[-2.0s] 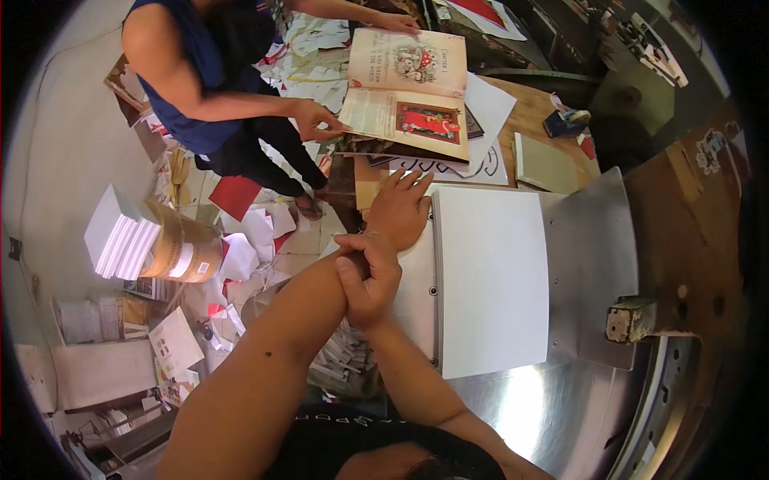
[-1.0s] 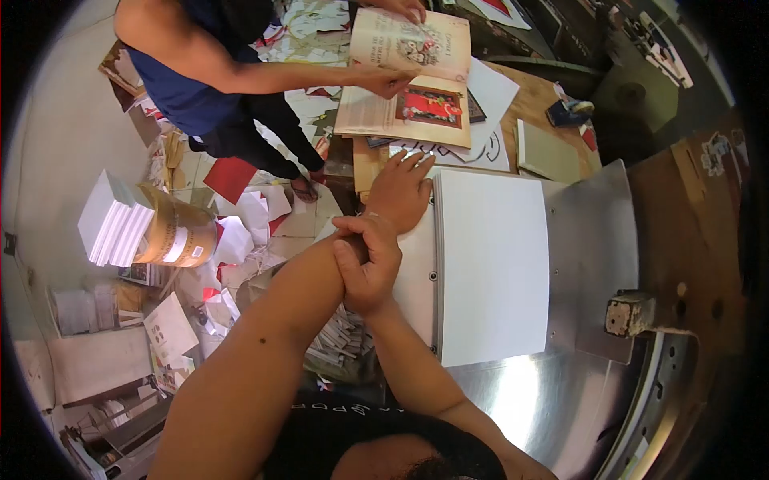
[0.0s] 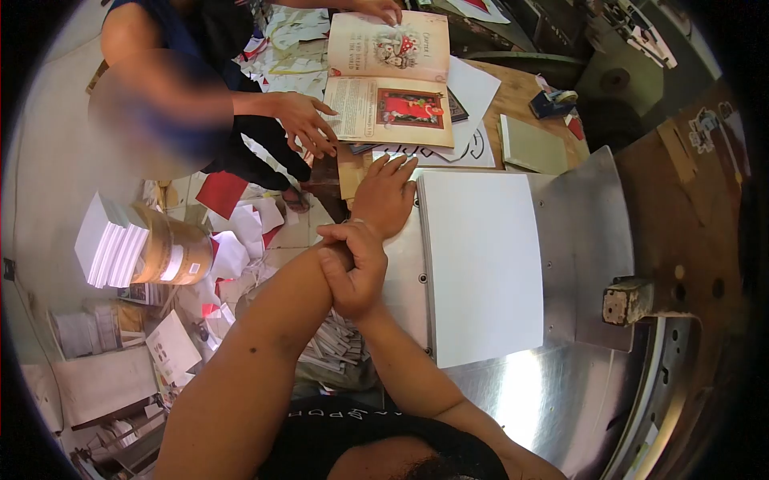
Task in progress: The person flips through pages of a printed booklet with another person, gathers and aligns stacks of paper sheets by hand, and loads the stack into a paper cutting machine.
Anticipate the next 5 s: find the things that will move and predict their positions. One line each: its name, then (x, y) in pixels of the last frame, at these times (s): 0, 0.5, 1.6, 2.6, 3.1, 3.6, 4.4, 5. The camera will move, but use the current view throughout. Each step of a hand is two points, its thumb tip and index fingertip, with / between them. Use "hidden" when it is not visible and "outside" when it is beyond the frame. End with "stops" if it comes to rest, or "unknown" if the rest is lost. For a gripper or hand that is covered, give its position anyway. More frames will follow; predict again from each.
left hand: (411, 184)/(415, 161) (410, 184)/(413, 160) (411, 183)/(413, 159) (410, 183)/(412, 160) (410, 183)/(414, 160) (409, 182)/(412, 159) (410, 182)/(413, 158) (411, 183)/(409, 143)

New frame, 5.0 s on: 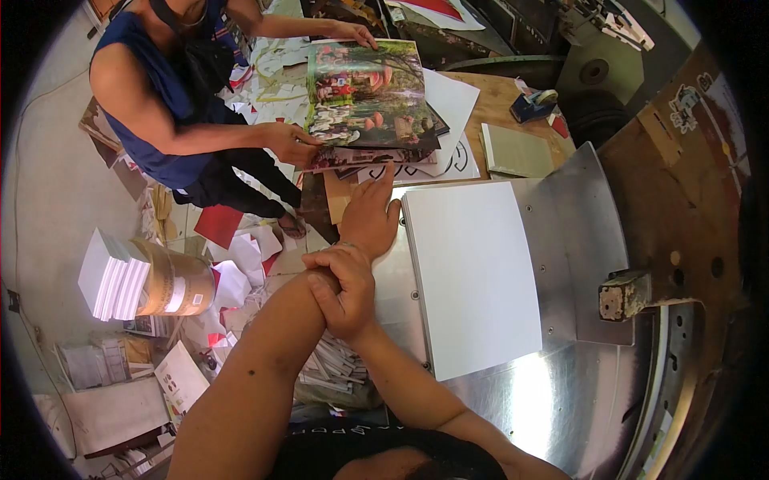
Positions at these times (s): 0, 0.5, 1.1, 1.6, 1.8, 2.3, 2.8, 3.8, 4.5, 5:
left hand: (396, 203)/(390, 164) (395, 202)/(397, 169) (395, 201)/(391, 168) (396, 193)/(382, 160) (394, 187)/(375, 158) (395, 182)/(387, 159) (405, 175)/(415, 151) (401, 173)/(407, 159) (402, 174)/(400, 172) (400, 174)/(399, 172)
right hand: (314, 279)/(312, 261) (312, 278)/(311, 260) (308, 279)/(310, 262) (297, 296)/(299, 272) (298, 294)/(300, 273) (295, 292)/(301, 268) (302, 283)/(307, 260) (278, 319)/(287, 275) (273, 313)/(286, 275) (275, 312)/(287, 272)

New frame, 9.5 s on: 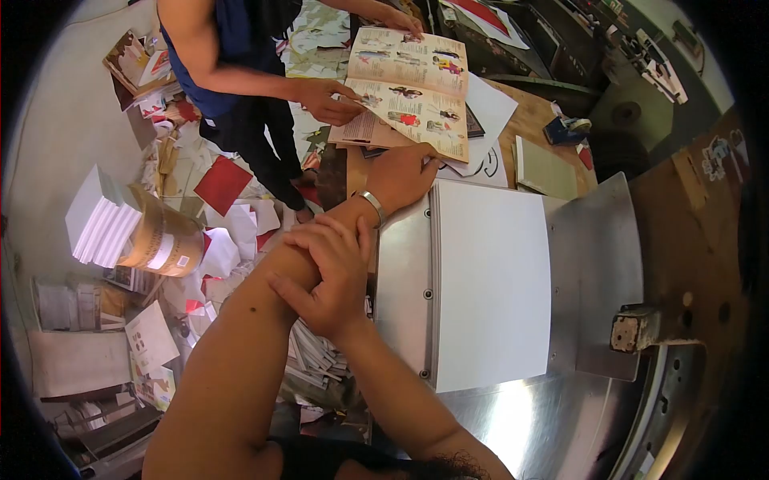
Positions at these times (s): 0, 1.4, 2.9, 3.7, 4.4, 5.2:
left hand: (437, 164)/(432, 162) (405, 124)/(406, 118) outside/(433, 463) outside outside (363, 479)/(364, 475)
right hand: (272, 278)/(293, 240) outside outside outside outside unknown

